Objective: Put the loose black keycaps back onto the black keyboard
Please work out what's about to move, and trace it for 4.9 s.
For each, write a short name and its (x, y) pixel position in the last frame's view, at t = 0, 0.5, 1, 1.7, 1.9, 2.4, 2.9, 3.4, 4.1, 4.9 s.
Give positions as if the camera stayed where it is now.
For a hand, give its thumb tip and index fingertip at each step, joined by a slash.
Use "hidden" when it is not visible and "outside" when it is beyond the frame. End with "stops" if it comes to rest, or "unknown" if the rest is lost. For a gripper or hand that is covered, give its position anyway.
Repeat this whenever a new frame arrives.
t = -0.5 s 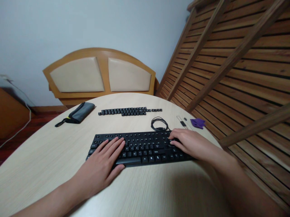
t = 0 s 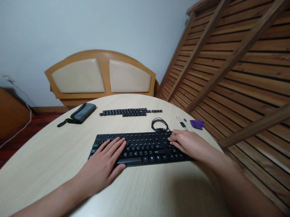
black keycap: (145, 115) (145, 115) (145, 114) (163, 137) (166, 138) (166, 140) (166, 140) (165, 141) (165, 141) hidden
right hand: (172, 142)/(171, 146) (158, 125)/(156, 124) (147, 118)/(146, 115) (165, 139)/(163, 138) (168, 139)/(166, 140) (168, 141)/(166, 141) (167, 141)/(166, 141) (167, 141)/(166, 142) (167, 141)/(167, 145) (150, 123)/(149, 120)

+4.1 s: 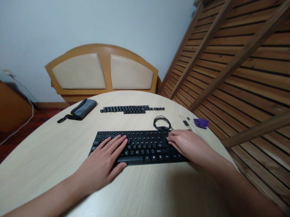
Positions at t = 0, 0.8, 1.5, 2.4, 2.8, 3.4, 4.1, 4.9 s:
black keycap: (144, 112) (144, 112) (147, 119) (162, 133) (162, 137) (161, 138) stops
left hand: (126, 164)/(129, 140) (126, 163)/(129, 140) (126, 162)/(129, 140) (125, 165)/(133, 147) stops
right hand: (170, 140)/(170, 144) (152, 121)/(151, 118) (149, 120)/(149, 118) (164, 135)/(159, 132) (163, 139)/(158, 137) (163, 140)/(159, 138) (164, 140)/(158, 139) (164, 140)/(157, 142)

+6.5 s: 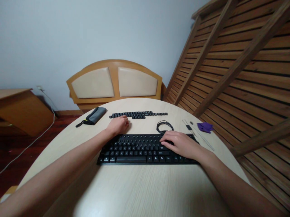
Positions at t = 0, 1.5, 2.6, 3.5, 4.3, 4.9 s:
black keycap: (127, 119) (137, 141) (137, 142) (137, 142) (136, 143) hidden
left hand: (127, 123)/(127, 126) (138, 144)/(139, 143) (137, 144)/(139, 145) (137, 145)/(138, 148) (137, 148)/(138, 149) (136, 136)/(136, 139)

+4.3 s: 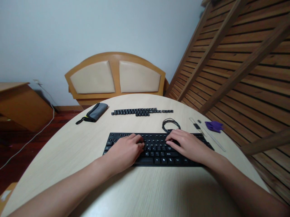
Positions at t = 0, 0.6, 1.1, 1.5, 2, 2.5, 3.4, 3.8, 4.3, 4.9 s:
black keycap: (137, 115) (137, 115) (137, 115) (136, 118) (146, 134) (149, 141) (148, 143) stops
left hand: (143, 149)/(143, 149) (142, 136)/(141, 139) (137, 120)/(139, 115) (133, 120)/(135, 120) (144, 135)/(146, 134) (147, 143)/(149, 140) (148, 146)/(148, 144) (149, 145)/(150, 145) (147, 144)/(149, 145) (147, 146)/(148, 149)

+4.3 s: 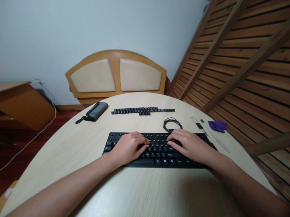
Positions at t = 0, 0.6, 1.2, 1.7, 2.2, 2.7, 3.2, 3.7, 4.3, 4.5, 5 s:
black keycap: (140, 114) (140, 114) (140, 114) (140, 114) (140, 116) (139, 118) (144, 125) (154, 143) (154, 144) stops
left hand: (148, 145)/(150, 146) (147, 147)/(149, 149) (148, 147)/(148, 148) (142, 125)/(141, 121) (142, 122)/(140, 123) (139, 121)/(138, 118) (143, 127)/(145, 125) (152, 145)/(156, 141) (150, 146)/(157, 143) (150, 146)/(157, 143) (151, 146)/(156, 146)

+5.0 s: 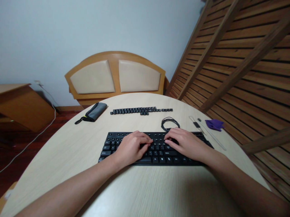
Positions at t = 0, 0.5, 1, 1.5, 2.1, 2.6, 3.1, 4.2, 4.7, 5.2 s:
black keycap: (142, 114) (142, 114) (142, 114) (142, 114) (150, 126) (154, 137) (154, 139) (155, 142) stops
left hand: (149, 144)/(153, 144) (149, 146)/(153, 146) (150, 148)/(153, 145) (148, 145)/(148, 138) stops
right hand: (166, 141)/(166, 142) (166, 140)/(166, 142) (162, 135)/(164, 139) (144, 118)/(143, 111) (151, 126)/(151, 126) (153, 140)/(154, 141) (155, 140)/(154, 140) (155, 144)/(155, 141) stops

